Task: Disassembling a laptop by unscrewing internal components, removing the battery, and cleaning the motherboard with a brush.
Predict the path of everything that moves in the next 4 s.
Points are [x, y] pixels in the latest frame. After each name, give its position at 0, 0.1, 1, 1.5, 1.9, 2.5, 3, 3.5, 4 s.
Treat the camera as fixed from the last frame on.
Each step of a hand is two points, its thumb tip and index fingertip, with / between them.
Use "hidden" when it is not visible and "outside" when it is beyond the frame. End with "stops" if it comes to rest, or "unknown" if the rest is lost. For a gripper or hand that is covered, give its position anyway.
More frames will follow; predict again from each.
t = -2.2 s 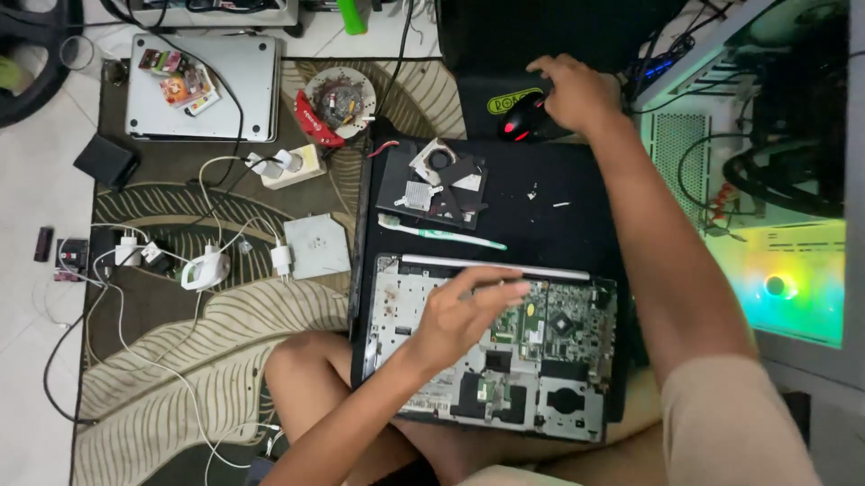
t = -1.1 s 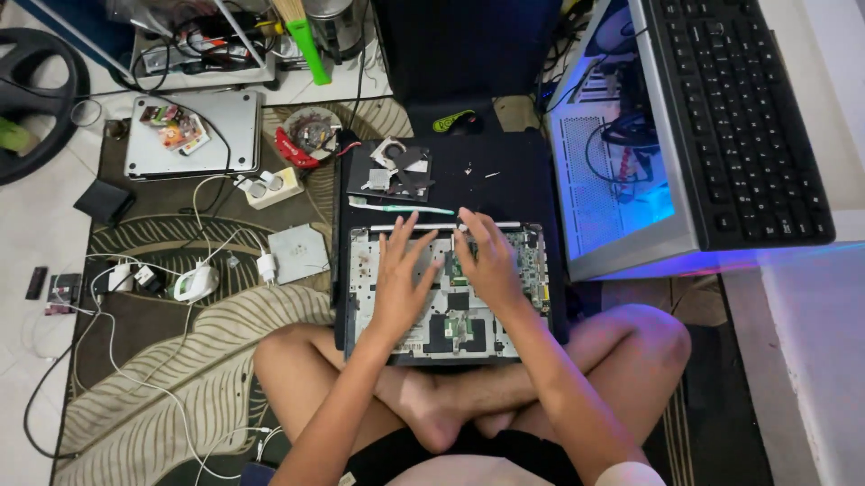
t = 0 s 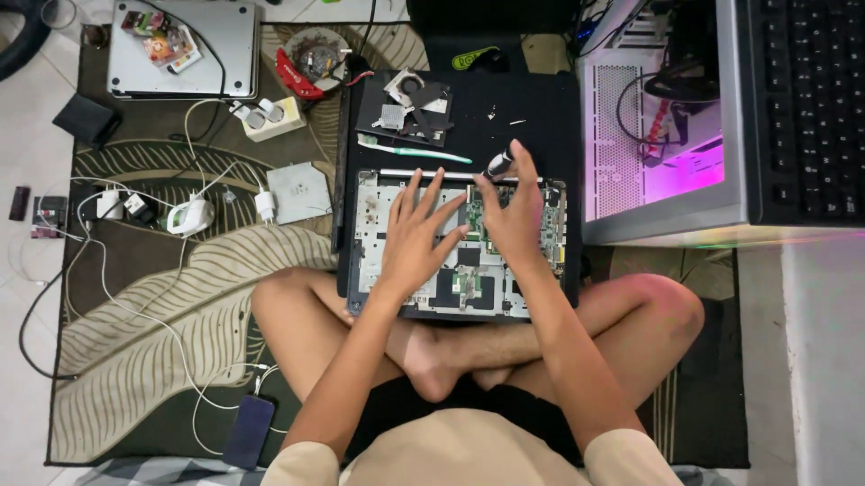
black and white screwdriver: [499, 165] [503, 164] [497, 166] [498, 166] [499, 165] [528, 156] [534, 155] [570, 175] [584, 246]
left hand: [471, 227]/[467, 198] [472, 227]/[468, 198] [469, 226]/[468, 200] [469, 227]/[470, 201] [468, 226]/[471, 204] [463, 219]/[466, 199] [477, 192]/[473, 192] [491, 188]/[487, 183] [490, 141]/[484, 137]
right hand: [481, 178]/[518, 142] [484, 179]/[522, 141] [483, 181]/[516, 143] [486, 180]/[520, 142] [483, 178]/[523, 143] [507, 165]/[572, 132] [515, 161]/[576, 131] [543, 183]/[616, 155] [559, 253]/[626, 232]

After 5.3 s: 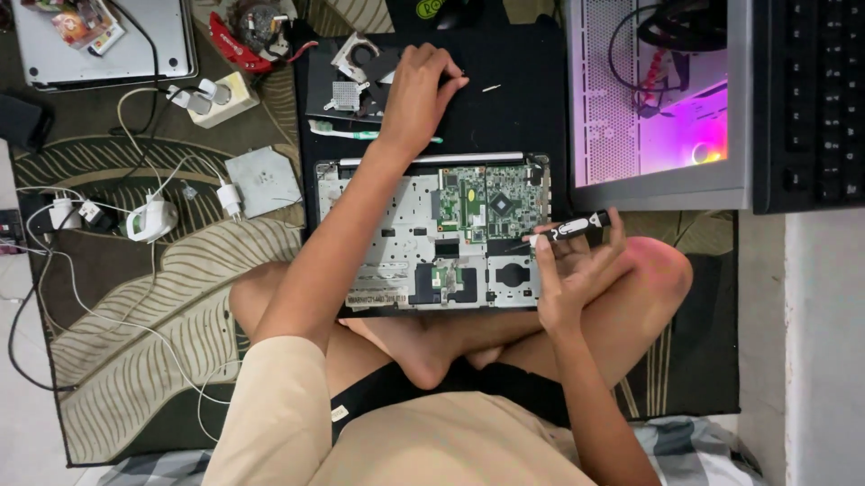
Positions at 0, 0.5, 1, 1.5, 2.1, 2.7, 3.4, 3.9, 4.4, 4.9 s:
black and white screwdriver: [568, 229] [636, 234] [644, 248] [604, 154] [581, 143] [579, 147] [574, 145] [577, 138] stops
left hand: [463, 77]/[456, 81] [458, 104]/[457, 101] [439, 240]/[443, 218] [462, 258]/[457, 215] [461, 251]/[457, 214] [453, 246]/[455, 216] stops
right hand: [543, 239]/[609, 211] [609, 240]/[697, 219] [620, 249]/[704, 244] [588, 156]/[660, 142] [562, 154]/[615, 125] [567, 155]/[615, 129] [557, 160]/[606, 125] [558, 155]/[603, 112] [558, 154]/[611, 110] [561, 150]/[614, 107]

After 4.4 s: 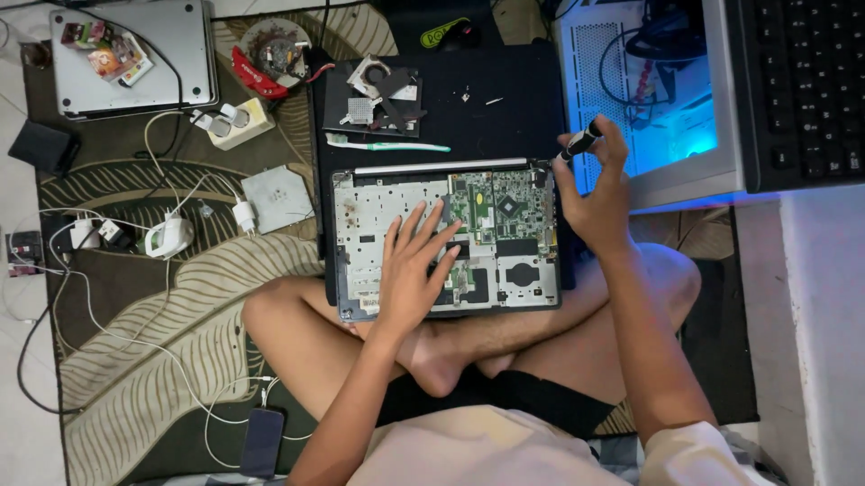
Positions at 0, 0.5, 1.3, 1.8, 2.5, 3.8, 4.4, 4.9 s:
black and white screwdriver: [578, 143] [581, 142] [580, 143] [577, 143] [576, 145] [560, 237] [528, 272] [522, 262]
left hand: [458, 248]/[462, 223] [457, 248]/[462, 223] [459, 248]/[462, 225] [458, 248]/[462, 224] [457, 249]/[462, 225] [489, 260]/[492, 256] [469, 111]/[476, 108] [435, 142]/[437, 133]
right hand: [558, 161]/[606, 116] [561, 158]/[608, 115] [558, 164]/[607, 115] [556, 163]/[607, 117] [551, 163]/[606, 113] [535, 254]/[619, 218] [513, 290]/[557, 251] [509, 280]/[557, 235]

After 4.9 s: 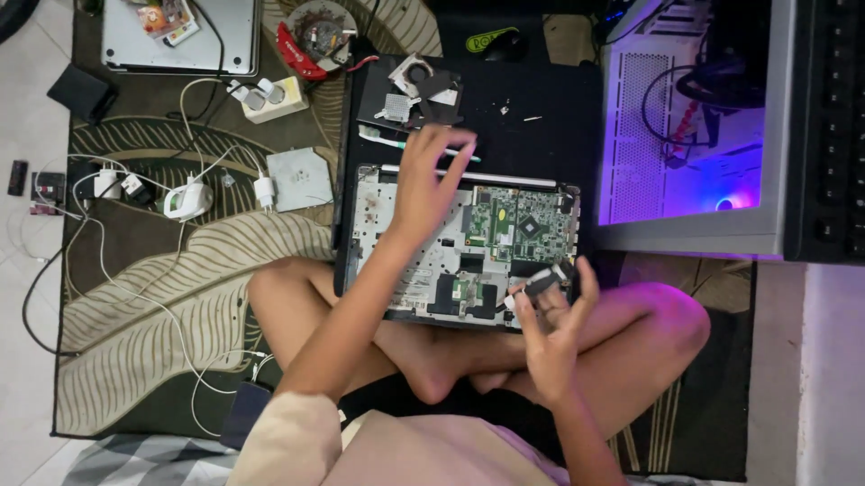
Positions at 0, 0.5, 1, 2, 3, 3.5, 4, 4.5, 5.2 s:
black and white screwdriver: [538, 283] [412, 244] [389, 230] [397, 229] hidden hidden hidden hidden hidden
green and white toothbrush: [397, 143] [397, 143] [417, 146] [527, 222] [557, 279] [602, 255] [597, 331] [510, 266] [501, 229]
left hand: [471, 149]/[475, 140] [398, 231]/[403, 218] [409, 239]/[415, 228] [420, 243]/[426, 233] [437, 243]/[440, 207] [469, 234]/[465, 210] [468, 239]/[464, 214] stops
right hand: [522, 299]/[578, 262] [411, 254]/[413, 217] [460, 157]/[462, 147] [553, 243]/[545, 226] [601, 324]/[580, 283] [604, 279]/[602, 251] [602, 350]/[606, 321] [542, 288]/[519, 266] [529, 244]/[508, 224]

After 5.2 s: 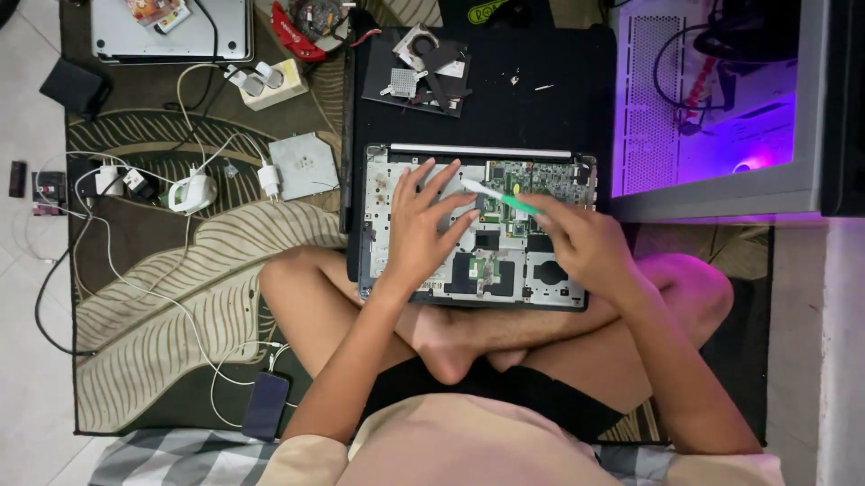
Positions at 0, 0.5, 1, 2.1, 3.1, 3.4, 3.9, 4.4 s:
green and white toothbrush: [518, 204] [492, 186] [492, 189] [540, 186] [560, 192] [546, 232] [569, 225] [551, 209]
left hand: [478, 212]/[477, 199] [477, 211]/[478, 197] [477, 210]/[477, 200] [483, 221]/[472, 180] [482, 219]/[480, 194] stops
right hand: [544, 219]/[522, 199] [521, 175]/[503, 171] [523, 182]/[495, 172] [562, 201]/[544, 181] [585, 213]/[570, 195] [562, 241]/[548, 228] [613, 239]/[602, 217] [581, 241]/[562, 227]

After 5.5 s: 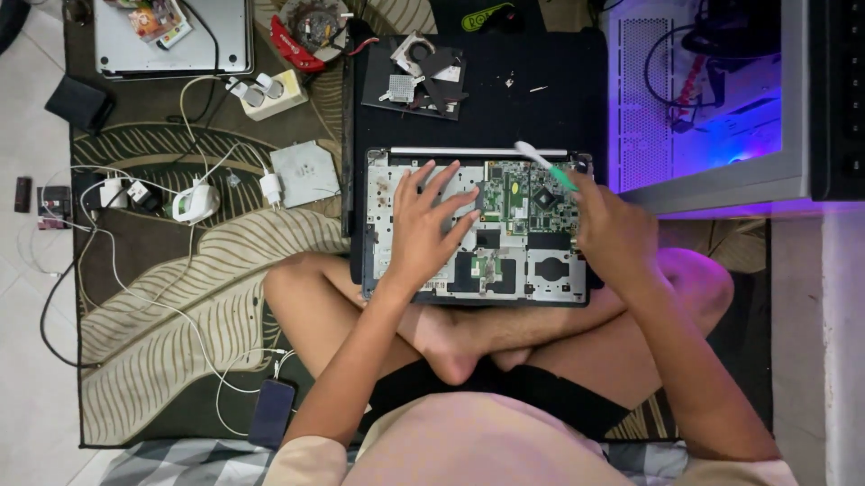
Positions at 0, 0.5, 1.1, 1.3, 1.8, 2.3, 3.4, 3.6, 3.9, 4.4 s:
green and white toothbrush: [562, 178] [585, 199] [620, 207] [615, 257] [595, 295] [598, 245] [553, 170] [538, 186] [537, 183] [523, 200]
left hand: [478, 213]/[478, 195] [478, 211]/[484, 198] [480, 210]/[487, 198] [480, 210]/[487, 198] [480, 212]/[486, 200] [480, 211]/[486, 196] [475, 203]/[473, 179] [480, 209]/[475, 179] [481, 210]/[472, 174] [488, 219]/[465, 166]
right hand: [578, 200]/[568, 178] [601, 219]/[591, 197] [629, 231]/[621, 213] [620, 276]/[628, 259] [610, 325]/[606, 299] [621, 283]/[610, 243] [575, 194]/[557, 172] [561, 199]/[544, 183] [563, 200]/[545, 190] [547, 207]/[531, 199]

